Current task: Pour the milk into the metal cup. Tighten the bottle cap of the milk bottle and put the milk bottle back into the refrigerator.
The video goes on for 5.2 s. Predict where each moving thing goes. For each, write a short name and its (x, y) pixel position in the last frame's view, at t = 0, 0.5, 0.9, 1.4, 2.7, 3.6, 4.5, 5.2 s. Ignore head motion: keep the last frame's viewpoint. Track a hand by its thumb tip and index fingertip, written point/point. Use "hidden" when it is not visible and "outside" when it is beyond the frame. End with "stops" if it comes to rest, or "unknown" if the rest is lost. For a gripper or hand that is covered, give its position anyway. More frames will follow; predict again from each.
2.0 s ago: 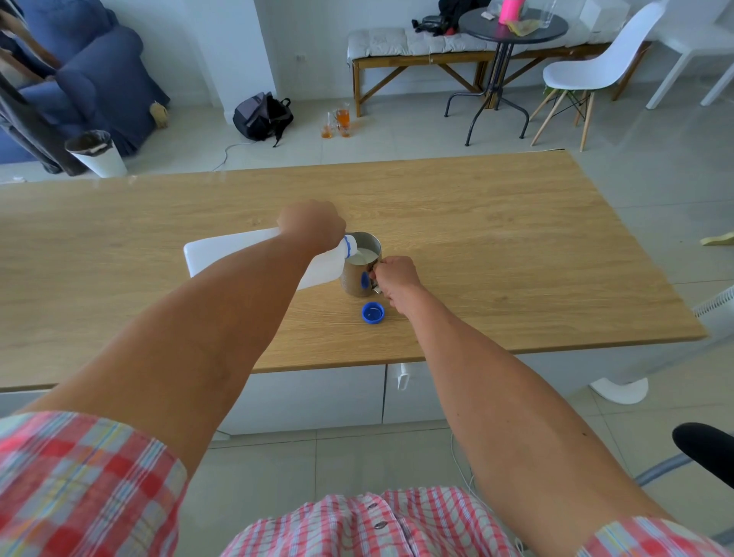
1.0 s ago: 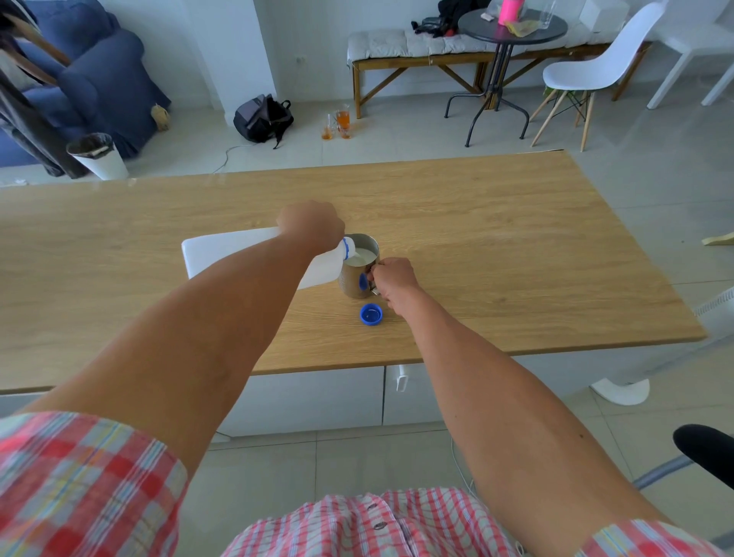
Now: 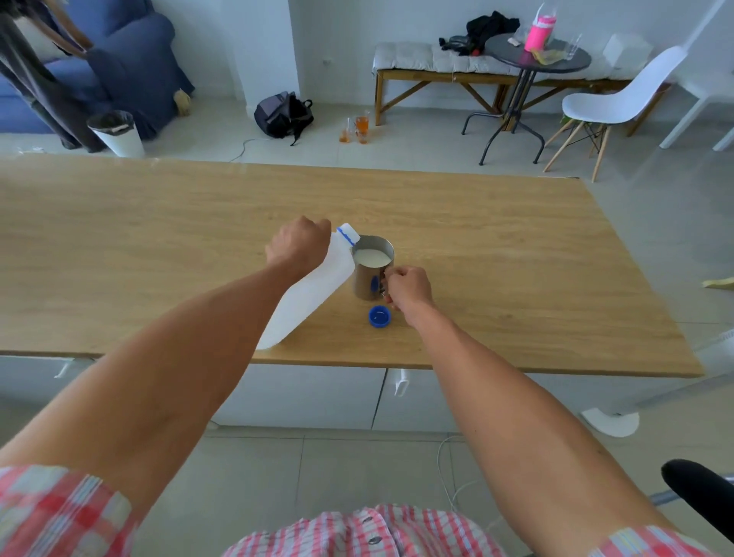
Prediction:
white plastic milk bottle: (304, 294) (313, 265) (319, 260) (317, 260) (318, 262) (319, 264) (288, 267) (253, 274)
blue bottle cap: (380, 316) (379, 314) (385, 319) (345, 199) (306, 204) (299, 199) (277, 196) (217, 209)
left hand: (315, 228)/(310, 247) (277, 220)/(279, 246) (282, 236)/(287, 255) (280, 235)/(290, 257) (281, 235)/(296, 256) (278, 236)/(285, 255) (252, 235)/(249, 257) (194, 258)/(203, 284)
right hand: (394, 272)/(384, 282) (367, 320)/(385, 306) (370, 324)/(379, 321) (339, 221)/(343, 198) (284, 205)/(315, 198) (284, 198)/(316, 205) (342, 272)/(324, 287) (290, 270)/(274, 292)

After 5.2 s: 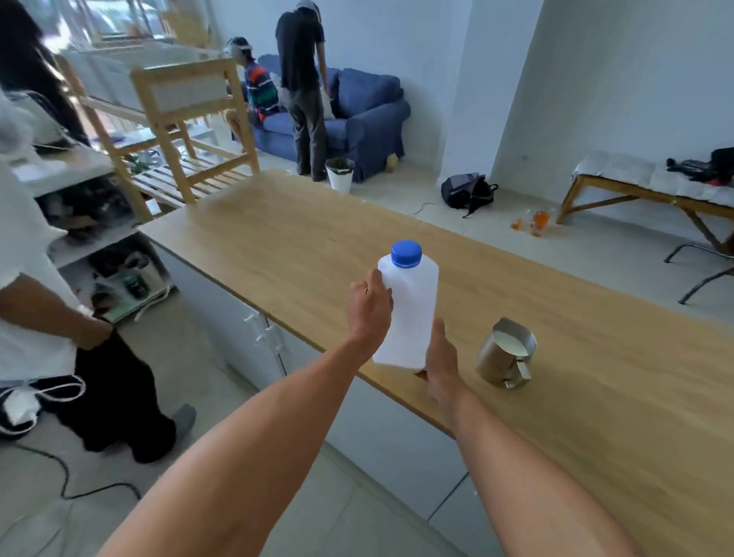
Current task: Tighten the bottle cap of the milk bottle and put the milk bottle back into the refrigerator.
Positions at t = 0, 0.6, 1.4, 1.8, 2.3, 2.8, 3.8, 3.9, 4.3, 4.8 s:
white plastic milk bottle: (407, 310) (190, 352) outside hidden hidden hidden hidden hidden hidden hidden
blue bottle cap: (406, 253) (157, 281) outside hidden hidden hidden hidden hidden hidden hidden
left hand: (377, 280)/(378, 301) (121, 330)/(149, 355) unknown
right hand: (434, 320)/(412, 332) (236, 338)/(222, 362) outside unknown

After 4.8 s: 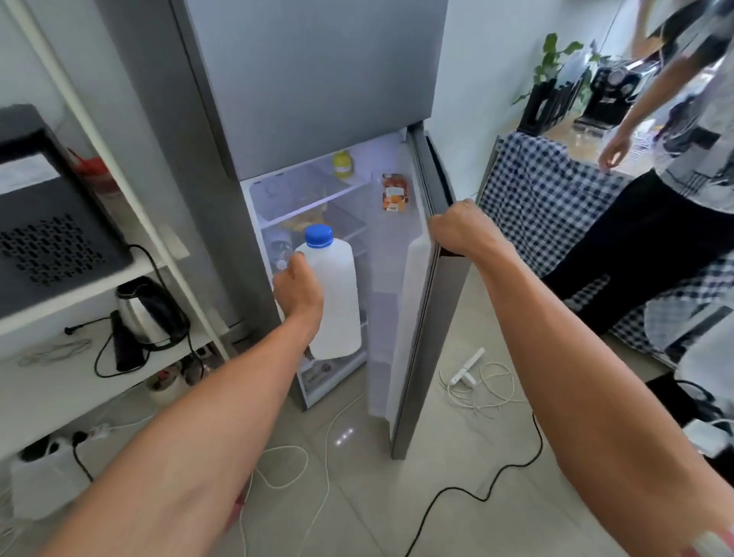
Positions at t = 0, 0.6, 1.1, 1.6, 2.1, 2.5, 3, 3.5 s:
white plastic milk bottle: (330, 296) (407, 288) (429, 304) (447, 307) (431, 307) hidden hidden hidden
blue bottle cap: (319, 235) (368, 261) (406, 275) (447, 273) (437, 273) hidden hidden hidden
gray lower refrigerator door: (422, 304) (481, 260) (490, 231) (495, 230) (477, 251) (412, 272) (385, 246) (430, 214)
left hand: (299, 257)/(314, 274) (360, 281)/(380, 278) (396, 294)/(409, 300) (424, 295)/(436, 304) (392, 263)/(401, 275) (357, 240)/(369, 249) (299, 227)/(309, 246) (284, 200)/(268, 191)
right hand: (445, 222)/(451, 224) (518, 214)/(527, 231) (516, 212)/(530, 227) (518, 212)/(530, 228) (502, 214)/(508, 230) (416, 212)/(421, 229) (362, 202)/(370, 186) (340, 206)/(339, 183)

